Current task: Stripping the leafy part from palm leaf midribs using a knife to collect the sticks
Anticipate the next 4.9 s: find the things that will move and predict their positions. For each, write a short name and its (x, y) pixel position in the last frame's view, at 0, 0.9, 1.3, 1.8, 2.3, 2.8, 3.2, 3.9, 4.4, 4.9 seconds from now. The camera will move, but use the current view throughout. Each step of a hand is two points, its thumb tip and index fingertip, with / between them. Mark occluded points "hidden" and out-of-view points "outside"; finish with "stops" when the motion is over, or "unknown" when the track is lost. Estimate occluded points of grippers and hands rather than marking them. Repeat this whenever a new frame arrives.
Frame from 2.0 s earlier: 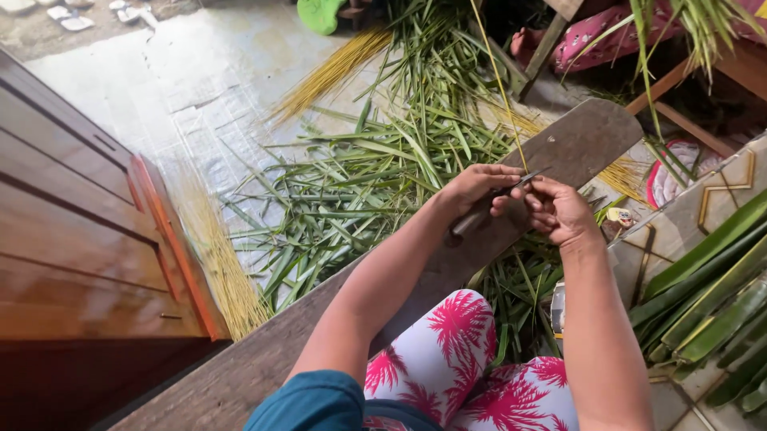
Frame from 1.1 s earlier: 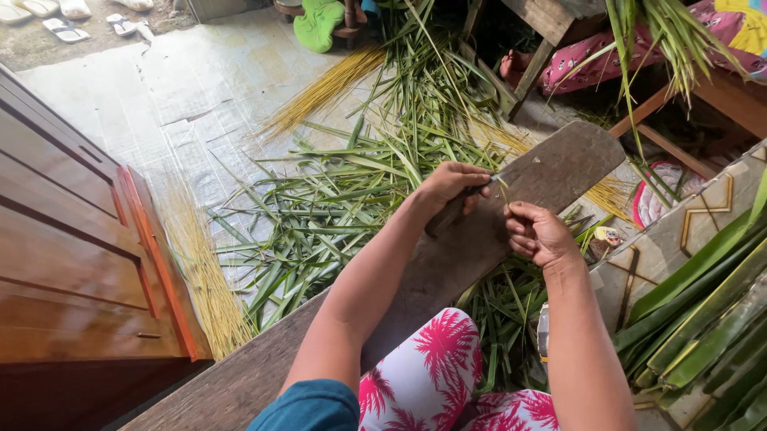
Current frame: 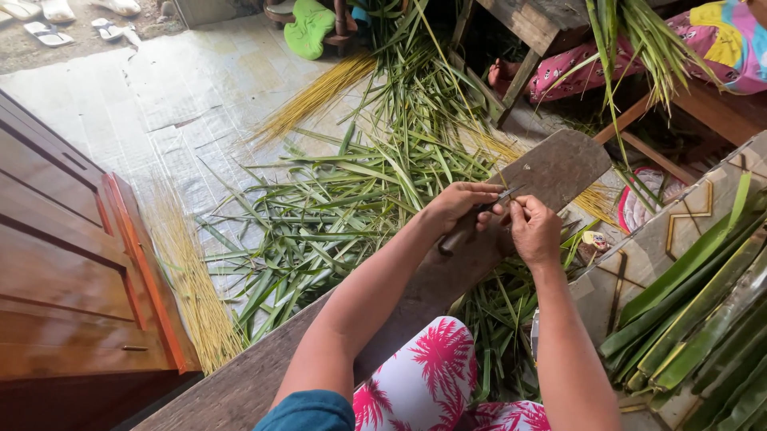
small knife with wooden handle: (473, 220) (468, 216) (453, 213) (416, 181) (466, 218) (448, 199) (456, 213) (429, 190) (463, 217) (469, 218)
thin yellow palm midrib stick: (446, 74) (442, 106) (436, 114) (420, 133) (452, 112) (447, 117) (445, 114) (428, 126) (675, 148) (574, 220)
left hand: (493, 196)/(499, 187) (486, 194)/(491, 187) (476, 183)/(479, 177) (421, 145)/(422, 139) (489, 195)/(498, 186) (464, 168)/(470, 161) (477, 183)/(481, 175) (438, 154)/(439, 143) (491, 187)/(491, 186) (496, 190)/(493, 191)
right hand: (513, 205)/(510, 207) (506, 208)/(502, 209) (503, 211)/(498, 210) (505, 214)/(499, 216) (515, 204)/(507, 206) (509, 209)/(503, 211) (515, 206)/(509, 206) (513, 207)/(507, 209) (545, 194)/(544, 191) (506, 201)/(509, 196)

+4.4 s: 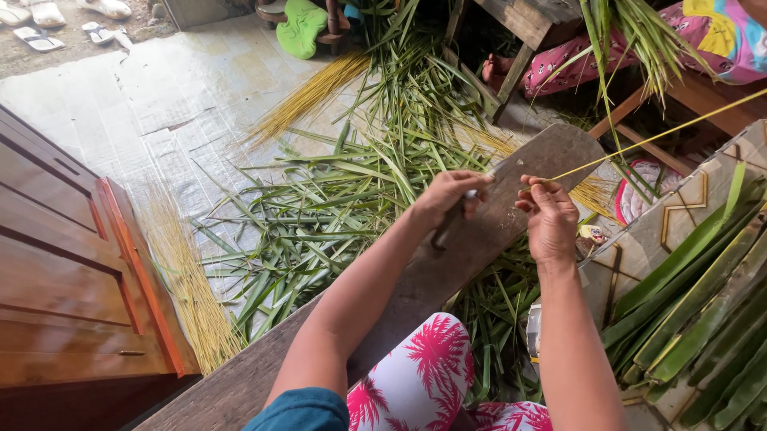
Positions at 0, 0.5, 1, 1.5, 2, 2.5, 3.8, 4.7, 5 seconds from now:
small knife with wooden handle: (457, 211) (462, 212) (439, 195) (436, 196) (442, 201) (422, 187) (438, 205) (434, 193) (428, 198)
thin yellow palm midrib stick: (665, 134) (566, 210) (629, 278) (631, 301) (618, 297) (624, 300) (620, 312) (626, 303) (612, 300)
left hand: (483, 179)/(484, 179) (488, 182)/(485, 184) (465, 172)/(459, 173) (453, 159)/(454, 163) (461, 169)/(465, 161) (430, 151)/(431, 146) (462, 174)/(469, 167) (449, 173)/(441, 151) (447, 174)/(431, 150)
right hand: (537, 185)/(536, 182) (498, 193)/(501, 189) (551, 191)/(545, 185) (525, 211)/(520, 208) (510, 201)/(506, 202) (504, 205)/(500, 208) (521, 205)/(517, 206) (507, 209)/(503, 210) (537, 202)/(535, 202)

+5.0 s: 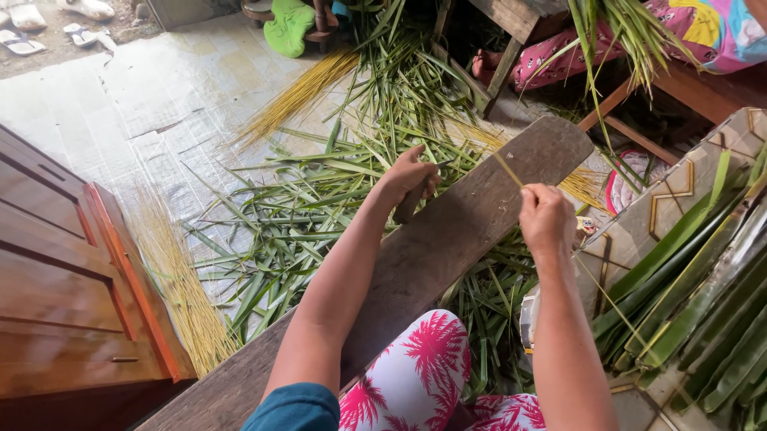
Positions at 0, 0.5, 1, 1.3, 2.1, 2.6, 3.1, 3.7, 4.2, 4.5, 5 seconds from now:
small knife with wooden handle: (417, 193) (392, 193) (404, 178) (388, 186) (418, 174) (453, 179) (411, 182) (174, 253) (154, 316) (194, 274) (257, 248)
thin yellow palm midrib stick: (599, 287) (605, 276) (612, 264) (611, 257) (660, 247) (664, 241) (599, 211) (195, 193) hidden hidden hidden
left hand: (435, 168)/(419, 145) (403, 163)/(392, 137) (439, 162)/(440, 147) (417, 170)/(415, 162) (434, 161)/(440, 142) (460, 165)/(483, 151) (439, 166)/(435, 170) (191, 244)/(189, 248) (175, 313)/(153, 315) (201, 273)/(206, 282) (278, 228)/(283, 229)
right hand: (524, 193)/(522, 194) (516, 203)/(515, 200) (502, 207)/(502, 201) (501, 208)/(501, 201) (506, 206)/(506, 200) (526, 198)/(525, 192) (549, 183)/(553, 186) (546, 189)/(552, 193) (528, 204)/(530, 206) (515, 200)/(515, 194) (586, 324)/(594, 313)

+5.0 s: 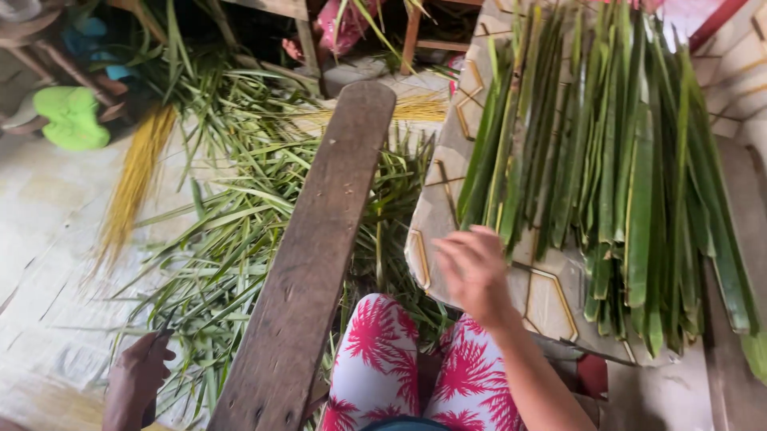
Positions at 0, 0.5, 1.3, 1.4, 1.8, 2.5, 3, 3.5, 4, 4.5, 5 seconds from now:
small knife with wooden handle: (152, 377) (312, 235) (364, 218) (364, 218) (361, 217) (362, 218) (358, 216) (358, 217) (360, 217) (359, 222) (348, 221)
long green palm leaflet: hidden (563, 134) (563, 134) (563, 134) (572, 132) (571, 131) (562, 136) (572, 137) (574, 132) (573, 107) (350, 113)
left hand: (161, 343)/(170, 339) (316, 202)/(330, 202) (368, 190)/(378, 193) (367, 190)/(376, 194) (366, 190)/(374, 194) (367, 190)/(376, 194) (363, 189)/(372, 193) (362, 190)/(375, 192) (362, 191)/(378, 192) (360, 193)/(378, 198) (347, 191)/(361, 186)
right hand: (438, 253)/(436, 242) (627, 274)/(649, 262) (556, 220)/(565, 237) (553, 218)/(564, 235) (550, 221)/(561, 222) (533, 223)/(539, 228) (563, 217)/(555, 217) (569, 222)/(558, 217) (567, 227)/(558, 222) (538, 212)/(528, 207) (401, 207)/(400, 214)

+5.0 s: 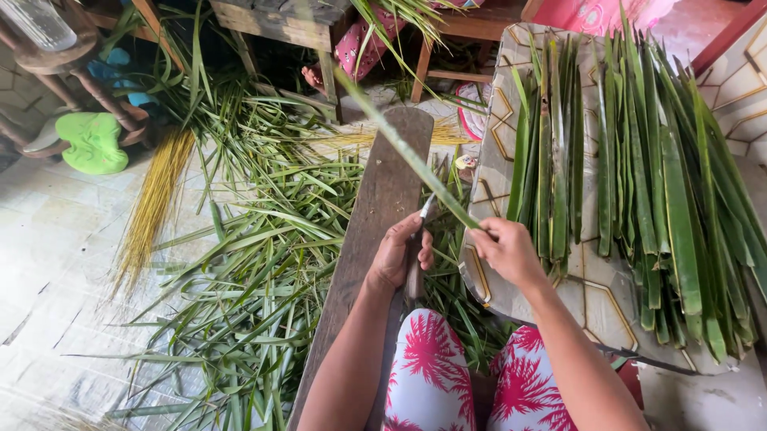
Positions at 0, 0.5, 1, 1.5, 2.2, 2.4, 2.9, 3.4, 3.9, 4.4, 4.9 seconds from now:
long green palm leaflet: (393, 138) (351, 171) (365, 129) (358, 129) (364, 155) (369, 161) (337, 162) (335, 170) (327, 170) (345, 180) (336, 195)
left hand: (418, 218)/(430, 213) (418, 221)/(426, 213) (420, 226)/(429, 209) (418, 228)/(427, 213) (419, 228)/(426, 217) (419, 227)/(425, 219) (417, 222)/(424, 220) (428, 231)/(428, 233) (427, 230)/(428, 236) (427, 233)/(428, 241) (421, 228)/(422, 238)
right hand: (472, 235)/(471, 242) (450, 235)/(451, 250) (443, 208)/(441, 220) (444, 206)/(442, 215) (439, 226)/(444, 228) (440, 235)/(446, 236) (443, 235)/(450, 238) (441, 232)/(449, 240) (441, 230)/(446, 239) (449, 226)/(445, 221) (459, 225)/(471, 227)

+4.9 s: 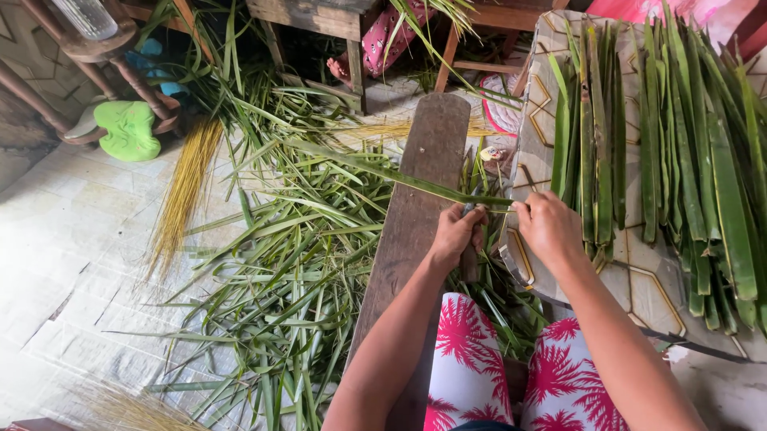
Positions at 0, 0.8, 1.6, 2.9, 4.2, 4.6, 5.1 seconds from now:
small knife with wooden handle: (469, 236) (474, 245) (478, 241) (467, 243) (452, 235) (444, 230) (435, 225)
long green palm leaflet: (389, 175) (390, 154) (406, 147) (407, 145) (448, 183) (454, 197) (466, 214)
left hand: (480, 207)/(480, 217) (490, 218)/(488, 221) (484, 212)/(487, 213) (480, 212)/(482, 212) (459, 206)/(467, 206) (449, 202)/(457, 201) (438, 198)/(446, 196)
right hand: (517, 205)/(528, 208) (503, 238)/(506, 219) (504, 224)/(506, 219) (504, 232)/(508, 227) (556, 296)/(558, 288) (573, 319)/(578, 314) (613, 352)/(619, 343)

